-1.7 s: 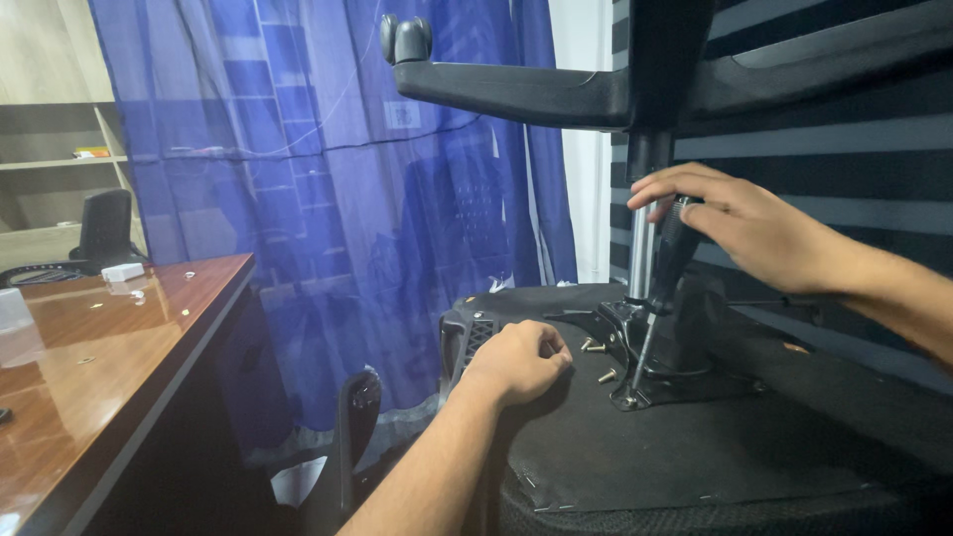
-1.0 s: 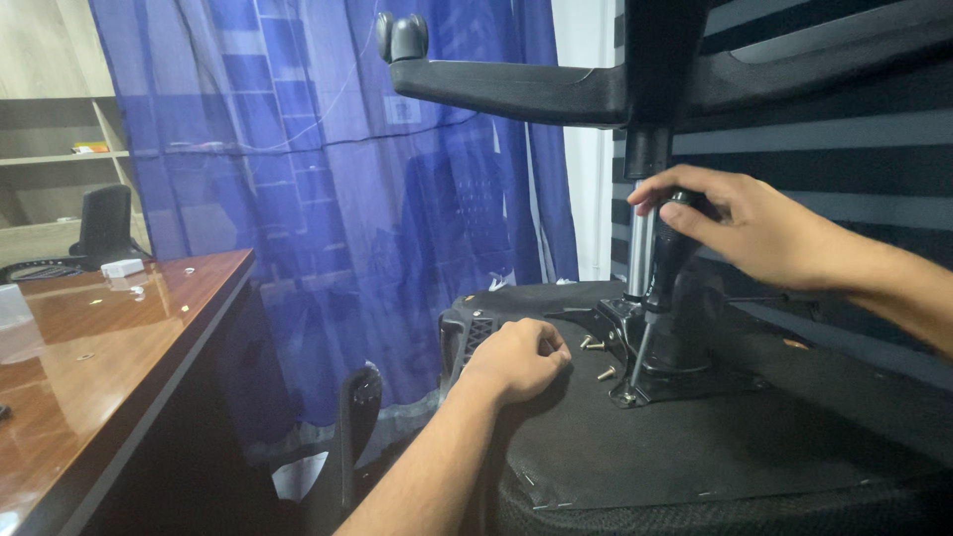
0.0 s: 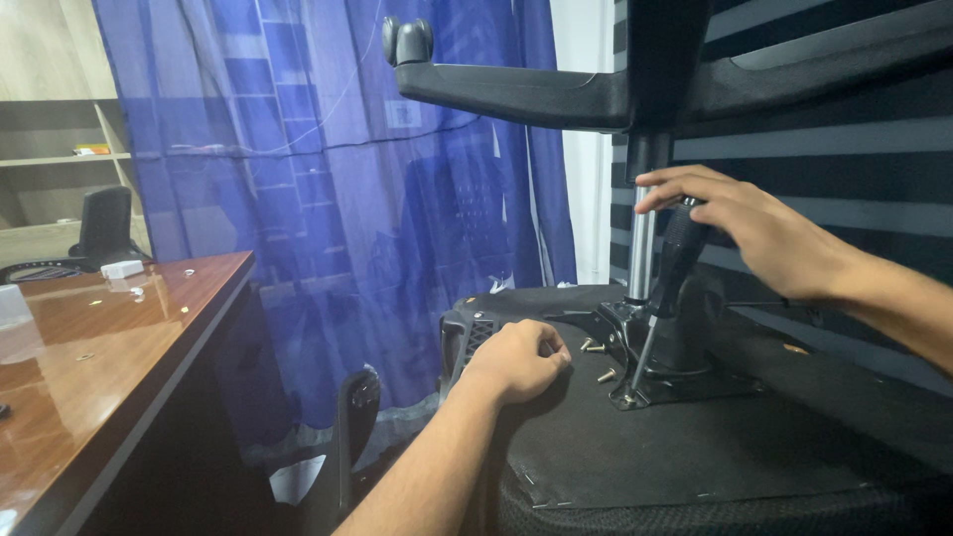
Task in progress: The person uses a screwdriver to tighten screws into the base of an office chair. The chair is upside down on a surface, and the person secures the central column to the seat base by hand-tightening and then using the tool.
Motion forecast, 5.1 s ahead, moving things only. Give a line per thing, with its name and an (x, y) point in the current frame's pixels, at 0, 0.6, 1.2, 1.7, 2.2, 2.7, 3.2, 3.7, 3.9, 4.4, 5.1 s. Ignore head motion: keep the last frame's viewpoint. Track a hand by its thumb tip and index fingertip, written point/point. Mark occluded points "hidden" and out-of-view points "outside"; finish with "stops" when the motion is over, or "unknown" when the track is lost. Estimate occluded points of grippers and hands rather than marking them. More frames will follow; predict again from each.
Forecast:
right hand: (687, 205)/(637, 207) (679, 198)/(642, 212) (684, 198)/(639, 207) (668, 203)/(661, 224) (670, 234)/(677, 233) (650, 228)/(663, 206) (675, 218)/(647, 206) (680, 208)/(639, 213) (675, 220)/(659, 205) (694, 210)/(640, 205) (680, 214)/(633, 209)

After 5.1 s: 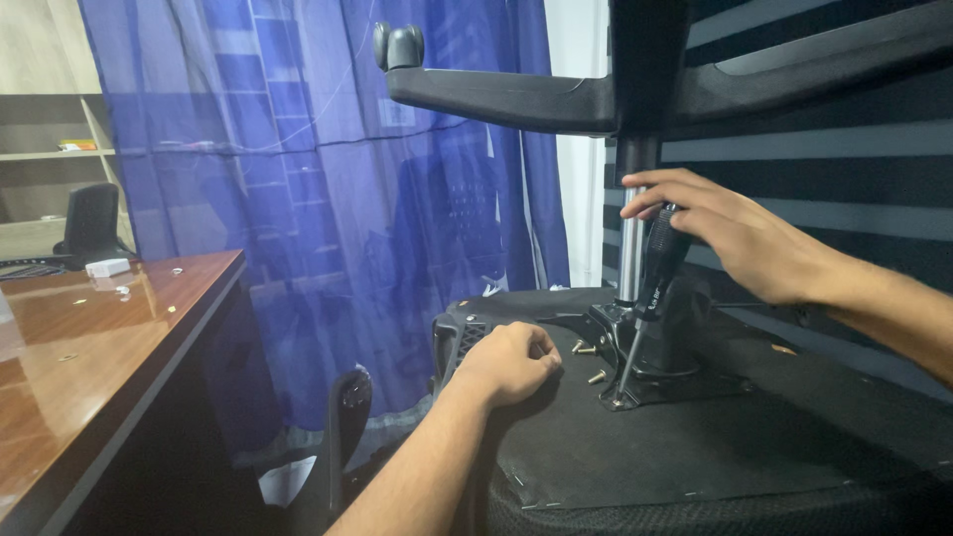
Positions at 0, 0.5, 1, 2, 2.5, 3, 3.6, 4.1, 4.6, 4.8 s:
black-handled screwdriver: (651, 296) (651, 298) (643, 297) (638, 297) (637, 298) (630, 296) stops
left hand: (554, 358)/(547, 357) (555, 359)/(547, 358) (556, 359)/(547, 358) (556, 360)/(548, 359) (598, 355)/(587, 354) (628, 376)/(604, 376) (626, 406)/(604, 393) stops
right hand: (670, 217)/(624, 211) (656, 235)/(660, 242) (640, 231)/(631, 214) (626, 234)/(630, 228) (619, 229)/(628, 220) (625, 229)/(619, 226) (626, 213)/(596, 214) (624, 224)/(618, 230) (616, 219)/(625, 228) (606, 216)/(613, 218)

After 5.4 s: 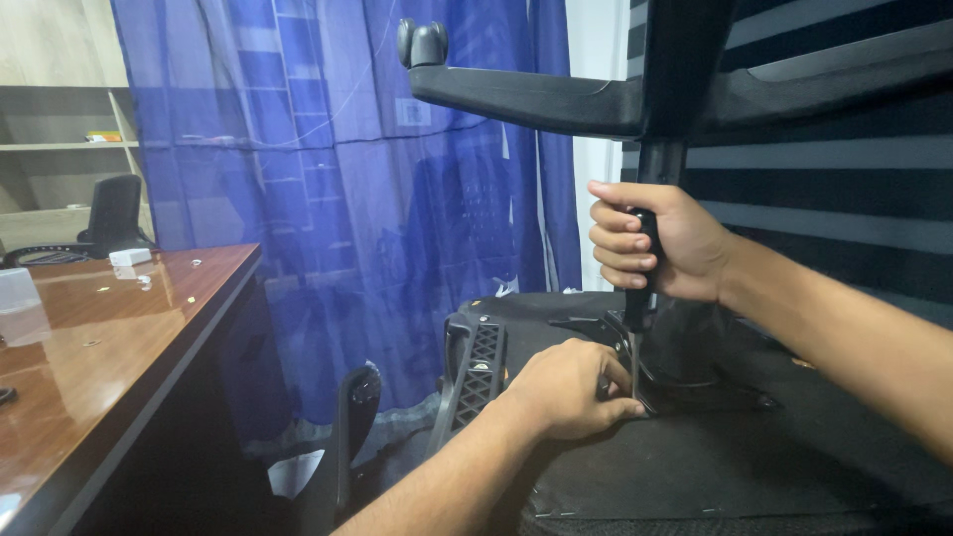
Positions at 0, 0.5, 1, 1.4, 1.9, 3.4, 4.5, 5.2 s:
black-handled screwdriver: (637, 307) (644, 306) (657, 305) (650, 300) (647, 305) (653, 306) (671, 302) (634, 307)
right hand: (595, 183)/(646, 222) (628, 182)/(644, 223) (678, 189)/(659, 219) (642, 169)/(653, 217) (611, 198)/(675, 226) (643, 186)/(688, 235) (700, 180)/(674, 224) (606, 204)/(610, 237)

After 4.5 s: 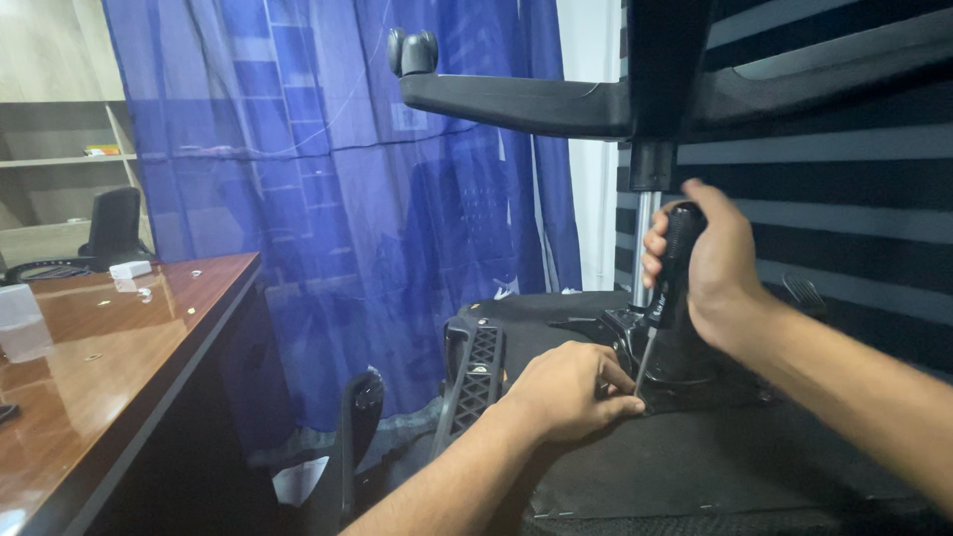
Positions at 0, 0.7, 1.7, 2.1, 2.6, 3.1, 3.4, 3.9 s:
black-handled screwdriver: (664, 301) (627, 307) (642, 301) (658, 305) (659, 301) (647, 302) stops
right hand: (688, 180)/(664, 224) (597, 206)/(601, 238) (627, 199)/(645, 228) (668, 194)/(668, 232) (675, 188)/(655, 216) (644, 155)/(655, 233) (629, 198)/(662, 233) (649, 197)/(649, 230)

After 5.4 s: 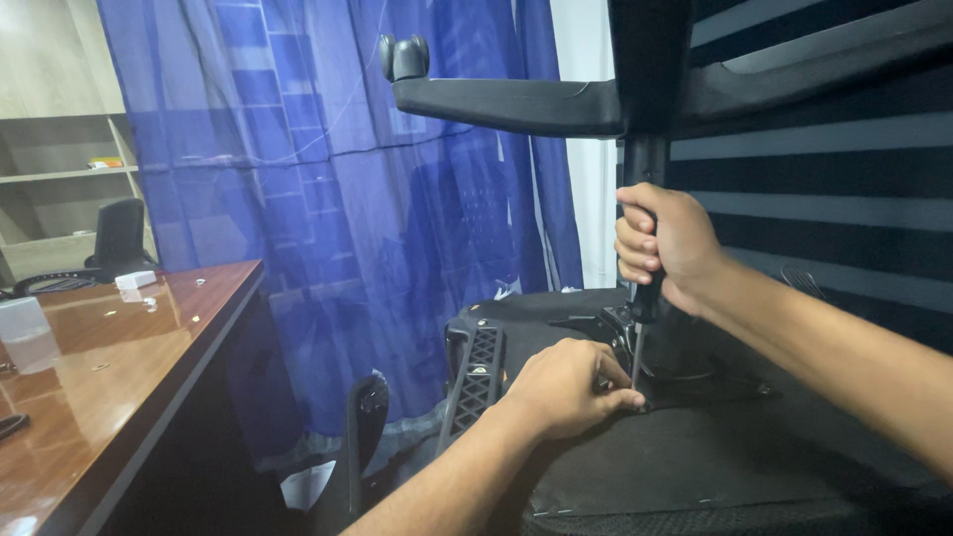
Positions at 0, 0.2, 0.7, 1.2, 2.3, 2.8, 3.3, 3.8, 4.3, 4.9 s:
black-handled screwdriver: (645, 301) (643, 301) (643, 302) (662, 299) (639, 302) (664, 299) (681, 307) (742, 313) (743, 262) (789, 267)
left hand: (642, 406)/(627, 399) (638, 409)/(622, 399) (639, 407)/(626, 397) (638, 404)/(631, 394) (638, 410)/(622, 398) (638, 410)/(627, 398) (591, 356)/(577, 304) (583, 358)/(553, 307) (554, 373)/(542, 342) (588, 379)/(593, 376)
right hand: (623, 191)/(657, 226) (621, 195)/(647, 231) (632, 201)/(645, 233) (687, 185)/(668, 219) (627, 197)/(635, 233) (664, 178)/(665, 228) (664, 246)/(674, 301) (780, 220)/(757, 293) (841, 205)/(772, 263) (854, 247)/(829, 274)

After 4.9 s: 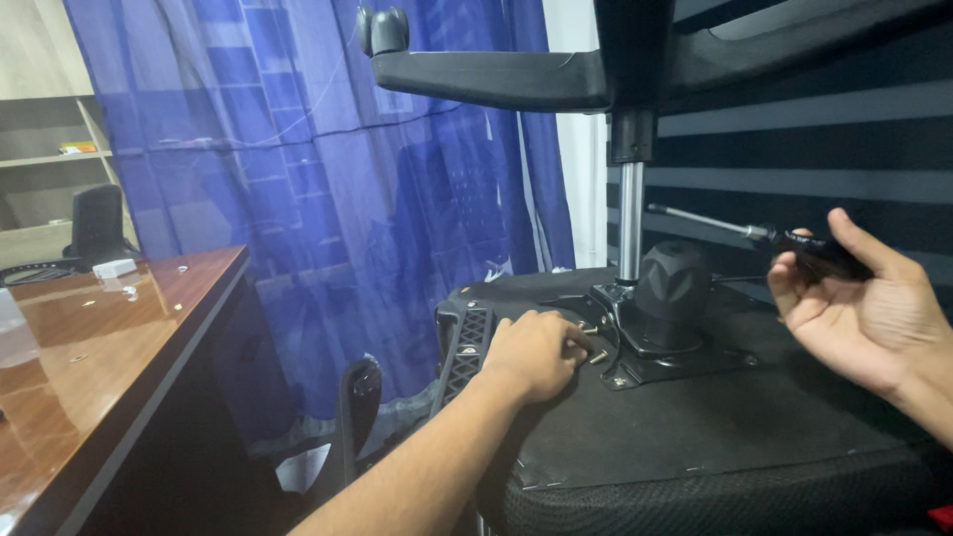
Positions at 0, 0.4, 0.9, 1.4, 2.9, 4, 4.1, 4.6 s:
black-handled screwdriver: (774, 238) (813, 237) (865, 359) (781, 351) (821, 385) (783, 351) (784, 353) (832, 375)
small silver screw: (597, 357) hidden hidden hidden hidden (717, 312) hidden hidden
left hand: (577, 356)/(583, 353) (595, 355)/(600, 350) (600, 364)/(608, 353) (601, 364)/(605, 358) (595, 351)/(601, 357) (718, 318)/(726, 301) (722, 316)/(724, 303) (735, 347)/(731, 302)
right hand: (838, 216)/(814, 244) (854, 233)/(849, 243) (780, 318)/(788, 326) (732, 379)/(741, 359) (809, 425)/(765, 364) (775, 376)/(757, 325) (772, 374)/(754, 325) (741, 354)/(751, 360)

